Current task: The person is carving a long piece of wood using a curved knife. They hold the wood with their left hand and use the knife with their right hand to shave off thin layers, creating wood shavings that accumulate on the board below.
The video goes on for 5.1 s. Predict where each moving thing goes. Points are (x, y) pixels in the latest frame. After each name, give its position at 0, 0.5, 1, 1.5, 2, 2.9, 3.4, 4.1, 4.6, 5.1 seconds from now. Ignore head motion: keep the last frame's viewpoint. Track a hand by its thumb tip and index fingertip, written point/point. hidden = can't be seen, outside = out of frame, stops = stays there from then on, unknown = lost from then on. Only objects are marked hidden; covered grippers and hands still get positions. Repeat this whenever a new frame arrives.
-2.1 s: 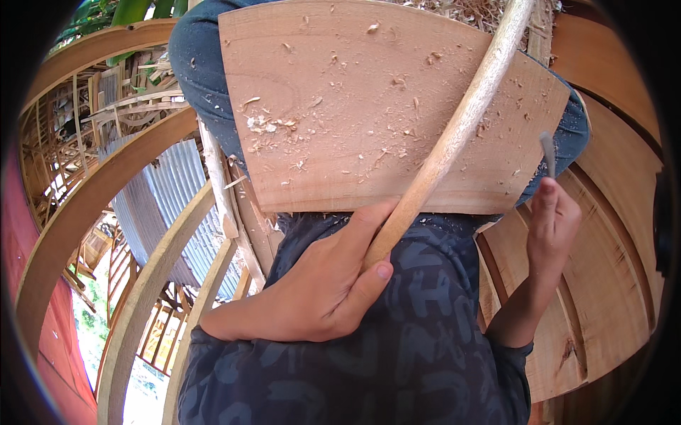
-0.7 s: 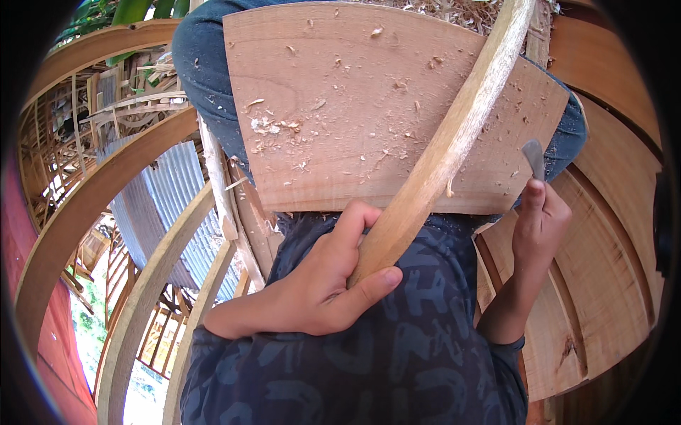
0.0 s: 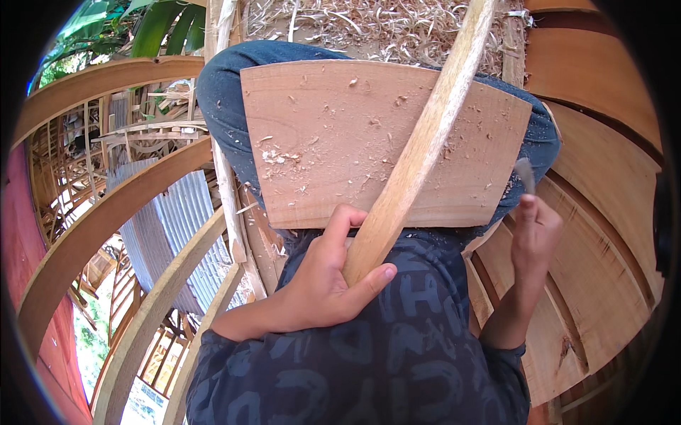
long pale wooden stick: (438, 117) (437, 119) (444, 101) (453, 65) (468, 43) (452, 26) (447, 28) (465, 32) (471, 31) (467, 24)
curved steel knife: (527, 181) (425, 209) (453, 200) (541, 131) (529, 101) (516, 80) (438, 147) (433, 157) (419, 172) (562, 94)
left hand: (386, 269)/(368, 228) (395, 266)/(376, 219) (396, 267)/(377, 221) (389, 264)/(379, 217) (395, 277)/(388, 225) (376, 259)/(385, 214) (383, 226)/(393, 180) (399, 226)/(404, 190) (395, 246)/(410, 215) (370, 270)/(380, 232)
right hand: (523, 191)/(520, 214) (409, 233)/(458, 221) (448, 212)/(472, 221) (542, 146)/(538, 183) (537, 114)/(537, 162) (517, 100)/(527, 149) (417, 160)/(468, 169) (423, 165)/(470, 177) (430, 187)/(464, 193) (558, 106)/(542, 137)

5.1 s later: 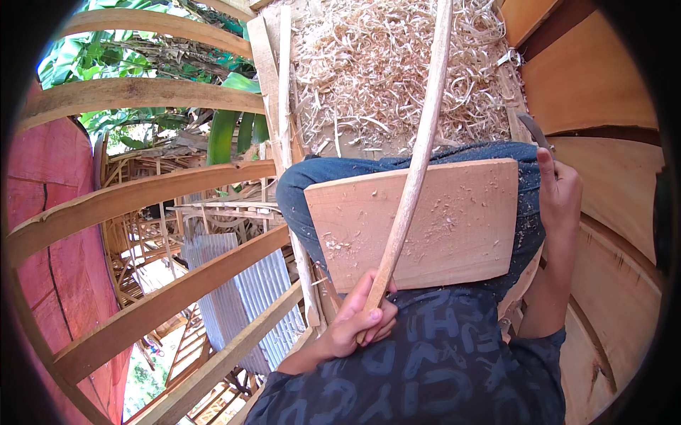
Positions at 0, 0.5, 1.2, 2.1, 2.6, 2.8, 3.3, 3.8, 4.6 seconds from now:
long pale wooden stick: (427, 130) (423, 139) (425, 148) (398, 148) (402, 92) (371, 106) (425, 122) (416, 143) (423, 140)
curved steel knife: (535, 134) (416, 251) (427, 246) (533, 141) (500, 154) (450, 174) (444, 227) (439, 228) (439, 232)
left hand: (380, 310)/(394, 289) (399, 301)/(381, 265) (401, 309)/(382, 275) (388, 316)/(371, 282) (385, 288)/(365, 254) (369, 280)/(345, 257) (403, 272)/(401, 256) (400, 286)/(395, 260) (406, 288)/(396, 260)
right hand: (528, 150)/(534, 180) (410, 268)/(451, 256) (418, 258)/(459, 252) (535, 159)/(547, 192) (500, 168)/(506, 184) (452, 186)/(460, 201) (443, 242)/(464, 243) (426, 245)/(469, 236) (428, 247)/(471, 238)

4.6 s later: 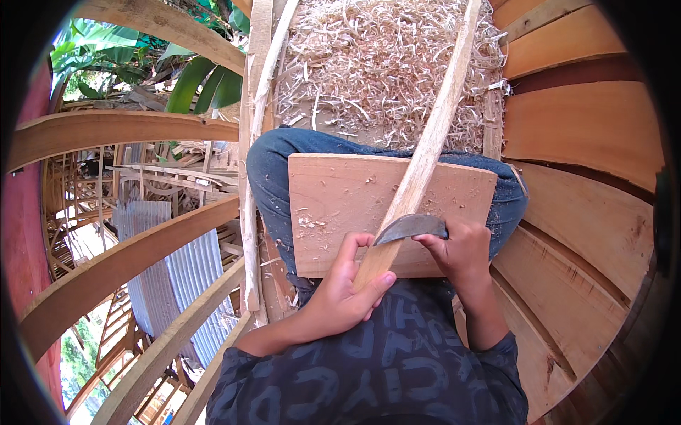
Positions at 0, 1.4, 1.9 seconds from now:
long pale wooden stick: (434, 136) (433, 148) (431, 153)
right hand: (408, 238)/(445, 236) (422, 225)/(454, 232) (409, 249)/(440, 253)

